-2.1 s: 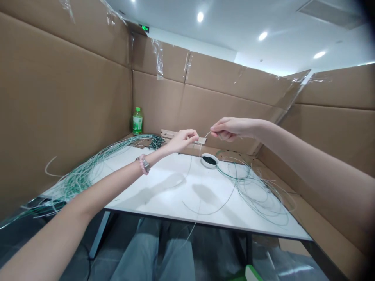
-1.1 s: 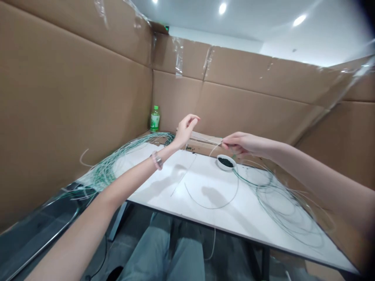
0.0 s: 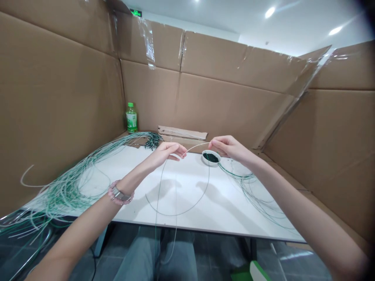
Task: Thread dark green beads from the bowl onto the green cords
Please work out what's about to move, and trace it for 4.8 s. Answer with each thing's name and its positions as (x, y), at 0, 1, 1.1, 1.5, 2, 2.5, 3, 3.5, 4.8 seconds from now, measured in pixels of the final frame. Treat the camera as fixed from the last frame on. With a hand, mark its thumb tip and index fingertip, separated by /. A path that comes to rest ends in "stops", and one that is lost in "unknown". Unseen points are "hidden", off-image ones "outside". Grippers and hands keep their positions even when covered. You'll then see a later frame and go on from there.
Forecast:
thin green and white cord: (196, 146) (200, 152) (202, 154) (177, 154) (172, 157) (163, 171) (165, 185) (156, 200) (175, 185)
left hand: (182, 144)/(186, 153) (172, 121)/(179, 126) (175, 122)/(182, 129) (178, 132)/(179, 136) (176, 128)/(174, 132) (175, 130)/(175, 133) (177, 131)/(176, 132) (166, 157)/(167, 165) (181, 184)/(188, 198)
right hand: (210, 141)/(210, 149) (216, 136)/(211, 138) (213, 134)/(209, 141) (191, 152)/(192, 155) (185, 152)/(190, 155) (186, 155)/(184, 162) (175, 175)/(181, 182) (195, 151)/(198, 168) (178, 195)/(171, 191)

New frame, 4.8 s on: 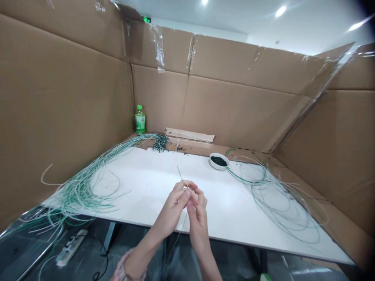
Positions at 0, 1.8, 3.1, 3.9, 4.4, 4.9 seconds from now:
thin green and white cord: (185, 190) (208, 191) (172, 162) (172, 162) (173, 163) (175, 166)
left hand: (192, 189)/(198, 203) (145, 145)/(141, 143) (172, 165)/(173, 168) (172, 165)/(172, 169) (173, 166)/(173, 171) (175, 168)/(175, 172)
right hand: (188, 200)/(180, 196) (247, 177)/(242, 188) unknown

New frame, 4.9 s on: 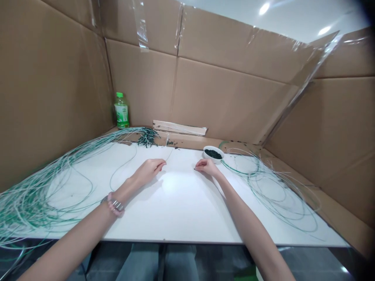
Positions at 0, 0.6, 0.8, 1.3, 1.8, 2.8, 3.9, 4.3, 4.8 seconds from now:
right hand: (194, 168)/(196, 168) (197, 167)/(197, 168) (198, 167)/(196, 168) (200, 167)/(195, 168) (197, 166)/(193, 165) (207, 152)/(208, 149) (194, 165)/(197, 166) (197, 165)/(198, 166) (200, 166)/(199, 166)

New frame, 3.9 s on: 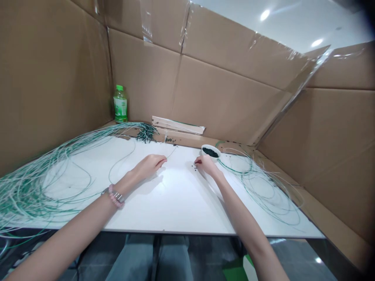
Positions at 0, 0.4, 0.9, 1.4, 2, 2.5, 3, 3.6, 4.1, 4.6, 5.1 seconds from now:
right hand: (192, 162)/(195, 164) (195, 163)/(195, 164) (198, 164)/(196, 163) (195, 162)/(197, 163) (199, 163)/(197, 164) (202, 161)/(198, 162) (199, 163)/(195, 163) stops

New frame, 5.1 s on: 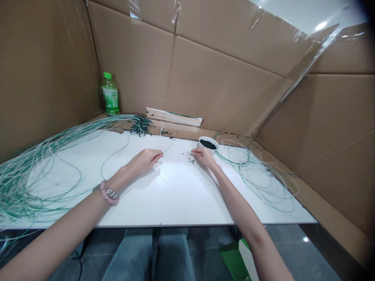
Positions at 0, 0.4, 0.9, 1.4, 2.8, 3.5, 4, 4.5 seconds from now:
thin green and white cord: (163, 153) (163, 152) (163, 152) (163, 152) (164, 153) (165, 154) (172, 156) (160, 186)
dark green bead: hidden hidden hidden hidden hidden (207, 141) (176, 149) (175, 158)
left hand: (161, 156)/(161, 161) (161, 155)/(162, 160) (161, 155)/(161, 161) (162, 155)/(161, 161) (162, 156)/(162, 162) (163, 157)/(163, 163) (175, 159)/(175, 166) (175, 160)/(175, 160)
right hand: (196, 152)/(190, 152) (197, 149)/(192, 148) (203, 143)/(204, 142) (204, 141)/(205, 139) (205, 142)/(206, 140) (203, 137)/(204, 136) (176, 152)/(178, 151) (177, 157)/(182, 157)

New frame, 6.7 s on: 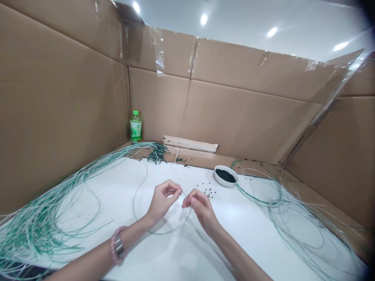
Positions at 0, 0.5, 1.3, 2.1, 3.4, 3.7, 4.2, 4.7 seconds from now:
thin green and white cord: (170, 231) (169, 237) (176, 226) (182, 222) (185, 220) (186, 220) (186, 220) (185, 216)
dark green bead: (182, 191) (184, 194) (179, 182) (197, 127) (203, 139) (204, 139) (206, 140) (206, 134)
left hand: (182, 191)/(178, 193) (184, 196)/(181, 198) (180, 182)/(179, 182) (198, 122)/(200, 127) (204, 138)/(203, 137) (205, 138)/(203, 137) (208, 140)/(207, 137) (207, 133)/(205, 133)
right hand: (190, 198)/(190, 204) (186, 197)/(186, 200) (192, 184)/(192, 187) (209, 140)/(207, 141) (204, 149)/(206, 142) (206, 146)/(207, 142) (204, 147)/(206, 143) (206, 143)/(206, 140)

